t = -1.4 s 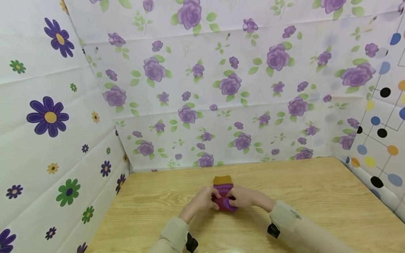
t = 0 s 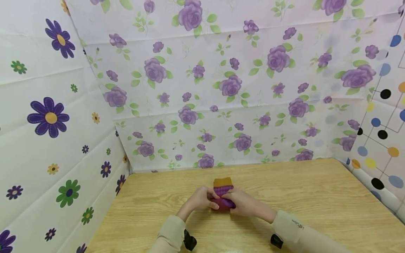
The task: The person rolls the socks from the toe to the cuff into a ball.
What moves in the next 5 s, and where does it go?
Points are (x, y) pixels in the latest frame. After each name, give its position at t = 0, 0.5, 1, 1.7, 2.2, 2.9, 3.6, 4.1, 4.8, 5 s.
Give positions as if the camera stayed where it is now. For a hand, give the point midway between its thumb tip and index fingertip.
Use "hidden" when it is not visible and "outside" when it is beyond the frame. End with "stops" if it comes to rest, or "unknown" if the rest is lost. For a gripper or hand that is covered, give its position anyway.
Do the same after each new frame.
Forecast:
left hand: (217, 202) (217, 203) (218, 201) (218, 200) (217, 199) (220, 201) (221, 195) stops
right hand: (222, 202) (224, 206) (225, 206) (226, 206) (228, 203) (228, 201) (226, 194) (226, 198) (228, 200) (228, 201)

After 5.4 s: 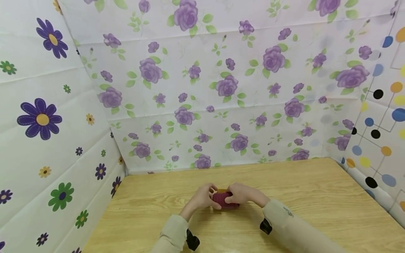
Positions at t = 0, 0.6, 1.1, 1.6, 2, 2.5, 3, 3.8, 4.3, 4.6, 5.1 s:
purple and mustard pair of socks: (225, 200) (227, 197) (226, 194) (223, 193) (223, 191) (221, 192) (224, 191) (225, 189) (227, 183) (227, 182) (225, 179)
left hand: (218, 196) (221, 192) (222, 189) (220, 185) (219, 184) (219, 183) (219, 186) (220, 185) (222, 181) (222, 178) (222, 174)
right hand: (225, 198) (226, 194) (228, 188) (226, 192) (225, 191) (224, 189) (225, 194) (223, 190) (223, 184) (222, 182) (225, 171)

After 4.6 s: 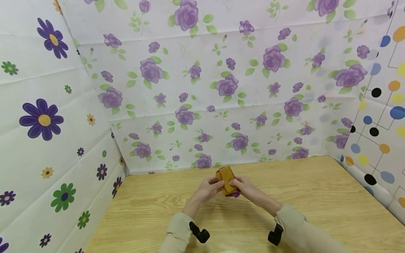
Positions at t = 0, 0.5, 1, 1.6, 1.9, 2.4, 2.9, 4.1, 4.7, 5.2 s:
purple and mustard pair of socks: (228, 181) (226, 178) (229, 181) (228, 180) (227, 176) (229, 180) (234, 191) (247, 200) (234, 187) (229, 184)
left hand: (223, 177) (223, 173) (226, 175) (228, 176) (224, 172) (225, 177) (230, 191) (243, 197) (230, 180) (224, 178)
right hand: (224, 181) (227, 170) (229, 174) (230, 175) (231, 170) (238, 168) (234, 172) (236, 190) (237, 170) (234, 172)

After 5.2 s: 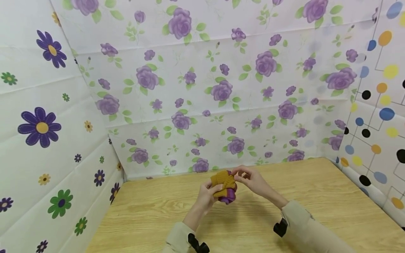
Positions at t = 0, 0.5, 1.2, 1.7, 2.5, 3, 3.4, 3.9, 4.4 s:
left hand: (220, 181) (217, 177) (216, 176) (218, 176) (228, 190) (222, 184) (228, 182) (227, 184) (220, 175)
right hand: (230, 175) (232, 177) (223, 184) (231, 176) (230, 181) (224, 179) (223, 181) (222, 183) (226, 179)

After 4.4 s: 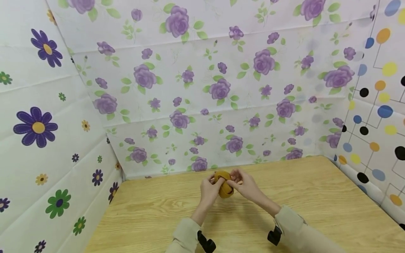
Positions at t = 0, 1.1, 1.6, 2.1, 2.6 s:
purple and mustard pair of socks: (224, 183) (220, 181) (221, 185) (223, 187) (230, 198)
left hand: (219, 174) (219, 179) (219, 176) (223, 183) (227, 191)
right hand: (224, 178) (223, 183) (226, 186) (227, 188) (231, 193)

